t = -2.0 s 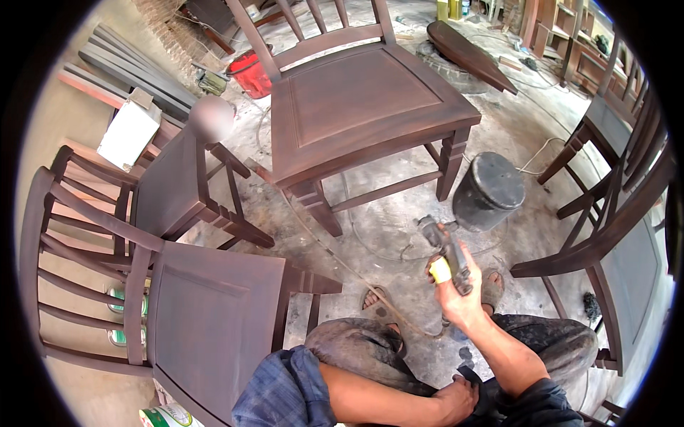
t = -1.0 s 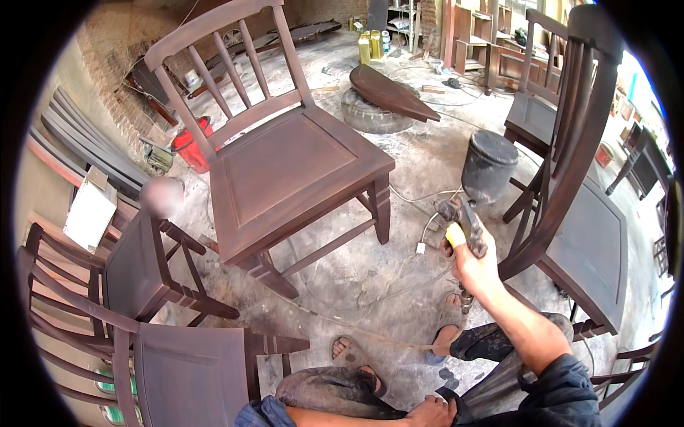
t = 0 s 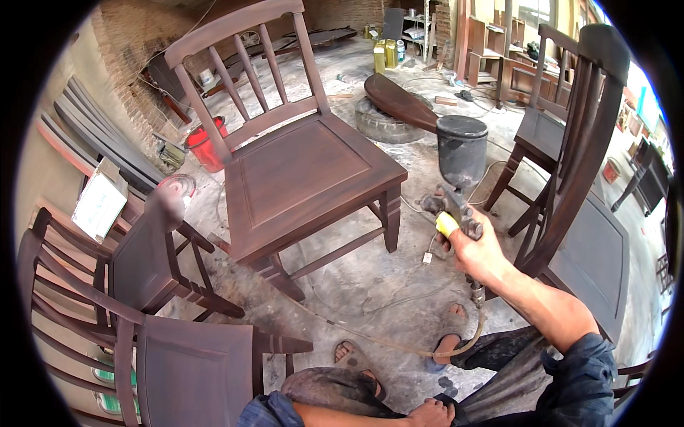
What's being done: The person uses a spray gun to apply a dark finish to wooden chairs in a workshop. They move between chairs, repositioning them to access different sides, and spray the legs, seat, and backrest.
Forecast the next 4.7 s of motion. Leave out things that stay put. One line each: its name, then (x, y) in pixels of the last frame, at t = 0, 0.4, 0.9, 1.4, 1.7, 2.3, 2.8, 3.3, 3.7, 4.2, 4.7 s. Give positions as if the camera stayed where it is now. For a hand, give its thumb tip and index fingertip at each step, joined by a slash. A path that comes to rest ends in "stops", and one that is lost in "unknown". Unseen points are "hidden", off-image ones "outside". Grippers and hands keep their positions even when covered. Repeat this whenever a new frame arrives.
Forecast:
spray gun with black paint cup: (457, 190) (427, 201) (507, 212) (511, 238) (514, 251) (500, 258) (501, 263) (500, 277) (498, 260) (491, 269) (495, 267)
dark brown wooden slat-back chair: (305, 173) (305, 173) (305, 173) (295, 174) (289, 175) (308, 197) (359, 219) (370, 200) (388, 201) (537, 252) (383, 206)
left hand: (440, 423)/(447, 406) (442, 424)/(449, 405) (402, 315)/(402, 290) (396, 160)/(365, 154) (376, 154)/(352, 143) (377, 232)/(368, 189) (398, 186)/(369, 146) (410, 67)/(392, 60) (469, 120)/(446, 88) unknown
right hand: (443, 228)/(437, 203) (417, 240)/(408, 218) (489, 252)/(484, 220) (493, 286)/(493, 250) (500, 297)/(498, 265) (494, 306)/(492, 268) (493, 315)/(496, 274) (500, 321)/(498, 283) (493, 310)/(489, 269) (486, 314)/(485, 277) (487, 314)/(486, 278)

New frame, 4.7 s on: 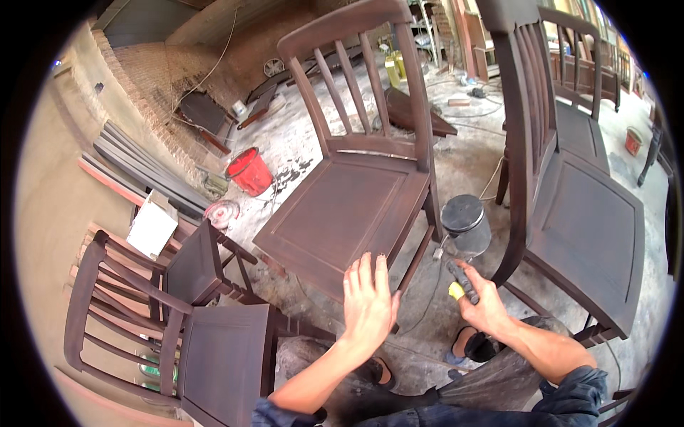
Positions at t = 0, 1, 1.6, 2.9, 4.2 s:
spray gun with black paint cup: (464, 252) (464, 256) (439, 234) (425, 165) (425, 175)
dark brown wooden slat-back chair: (347, 208) (332, 199) (309, 178) (308, 168) (309, 170)
left hand: (393, 294)/(380, 261) (329, 253)/(315, 221) (274, 221)/(264, 202) (253, 206)/(248, 202) (254, 207)/(249, 203)
right hand: (460, 297)/(456, 262) (460, 297)/(456, 265) (431, 275)/(429, 249) (414, 191)/(412, 177) (416, 201)/(411, 190)

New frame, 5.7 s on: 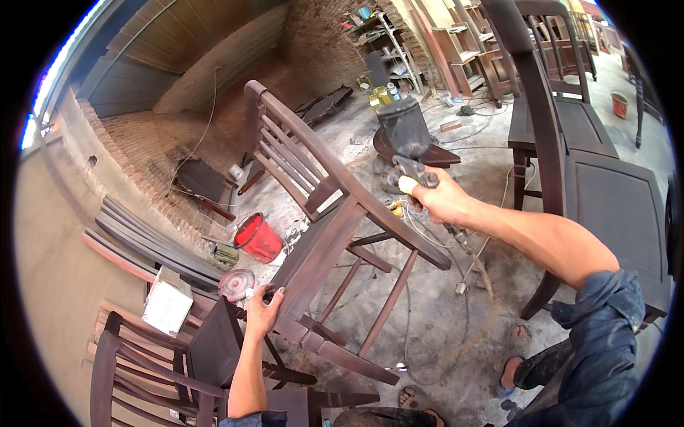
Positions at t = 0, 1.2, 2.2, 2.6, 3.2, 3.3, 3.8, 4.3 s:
spray gun with black paint cup: (413, 158) (443, 217) (480, 268) (465, 256) (438, 320) (431, 329) (449, 277) (417, 308)
dark brown wooden slat-back chair: (323, 237) (326, 238) (317, 244) (317, 244) (319, 250) (321, 249) (322, 250) (322, 255)
left hand: (282, 291)/(272, 286) (276, 289)/(267, 285) (266, 285)/(263, 282) (268, 285)/(263, 281) (273, 284)/(266, 281) (274, 283)/(267, 280) (278, 286)/(268, 282) (289, 291)/(277, 288)
right hand: (408, 188)/(400, 182) (439, 249)/(432, 234) (475, 295)/(477, 278) (463, 289)/(457, 270) (446, 358)/(433, 343) (441, 365)/(428, 350) (455, 309)/(446, 289) (431, 342)/(417, 325)

